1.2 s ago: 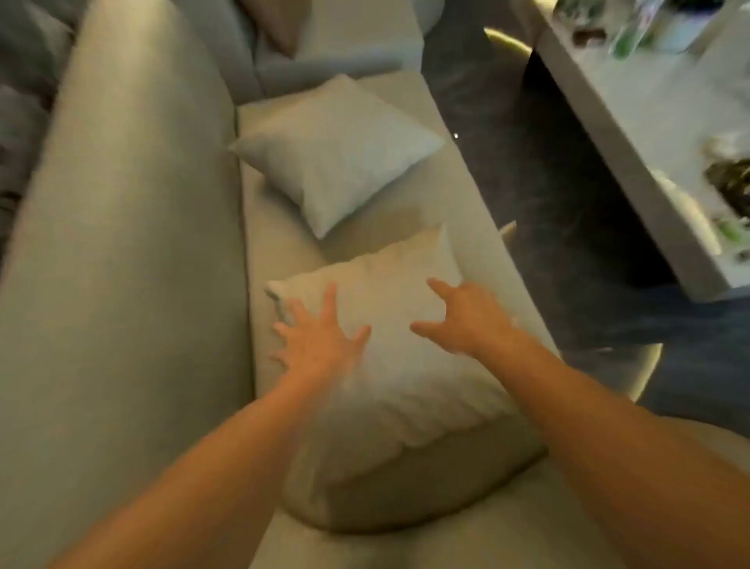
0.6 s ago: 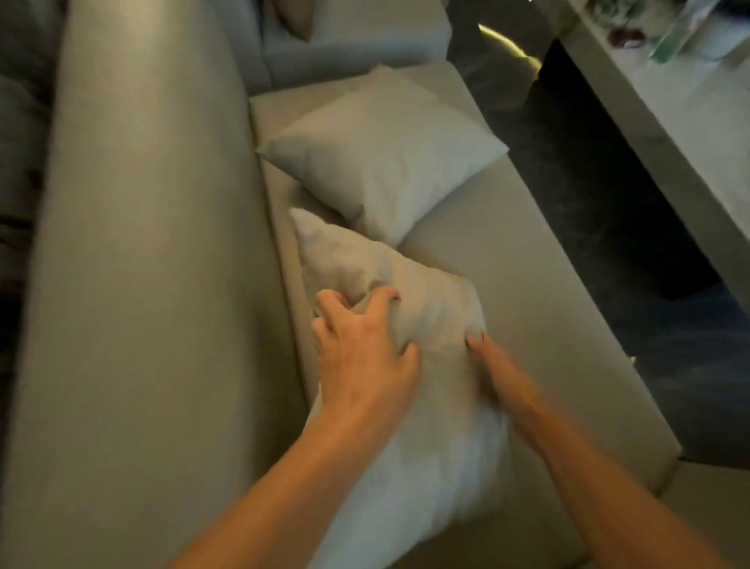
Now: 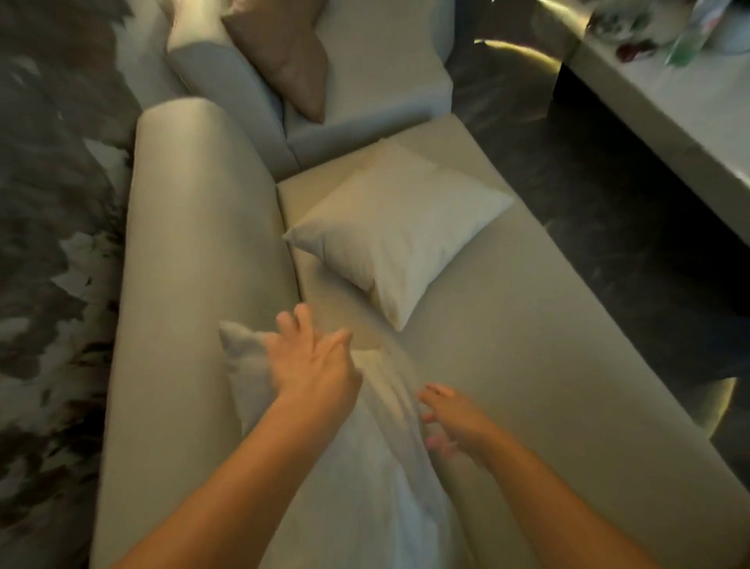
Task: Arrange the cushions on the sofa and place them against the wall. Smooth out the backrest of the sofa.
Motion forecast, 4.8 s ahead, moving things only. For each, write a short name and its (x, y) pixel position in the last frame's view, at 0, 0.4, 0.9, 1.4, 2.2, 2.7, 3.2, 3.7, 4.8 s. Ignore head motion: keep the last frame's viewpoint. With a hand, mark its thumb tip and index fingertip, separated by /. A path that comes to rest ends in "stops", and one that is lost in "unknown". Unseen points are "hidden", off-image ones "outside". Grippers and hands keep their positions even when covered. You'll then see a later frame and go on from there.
light grey square cushion: (349, 458) (351, 373) stops
light grey square cushion: (396, 225) (396, 225) (382, 226) (256, 203) (255, 276) stops
beige curved sofa section: (469, 364) (469, 364) (469, 364) (469, 364) (469, 364) (469, 364) (483, 466) (482, 436) (433, 354)
left hand: (365, 361)/(343, 338) (357, 236)/(330, 259) (369, 236)/(330, 235) (259, 209)/(240, 182) outside outside outside outside outside
right hand: (415, 394)/(416, 389) (412, 227)/(450, 200) (403, 225)/(433, 203) (292, 229)/(312, 239) outside outside outside outside outside

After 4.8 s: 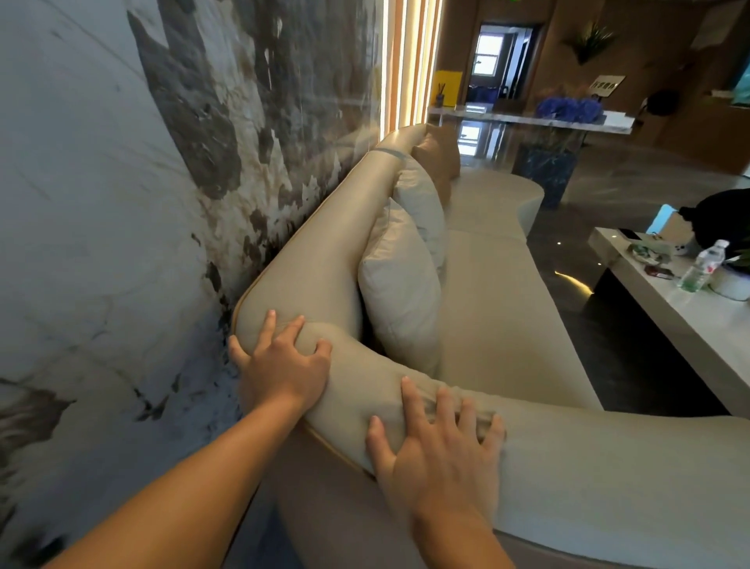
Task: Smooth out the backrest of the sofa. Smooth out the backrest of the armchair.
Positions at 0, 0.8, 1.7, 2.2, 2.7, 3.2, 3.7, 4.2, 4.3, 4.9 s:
beige curved sofa section: (469, 358) (470, 360) (455, 353) (458, 358) (460, 390) stops
left hand: (322, 339)/(300, 318) (434, 373)/(412, 380) (409, 379)/(390, 387) (399, 380)/(381, 385) outside unknown
right hand: (372, 418)/(405, 370) (460, 384)/(457, 385) (422, 387)/(429, 392) (422, 388)/(432, 398) unknown

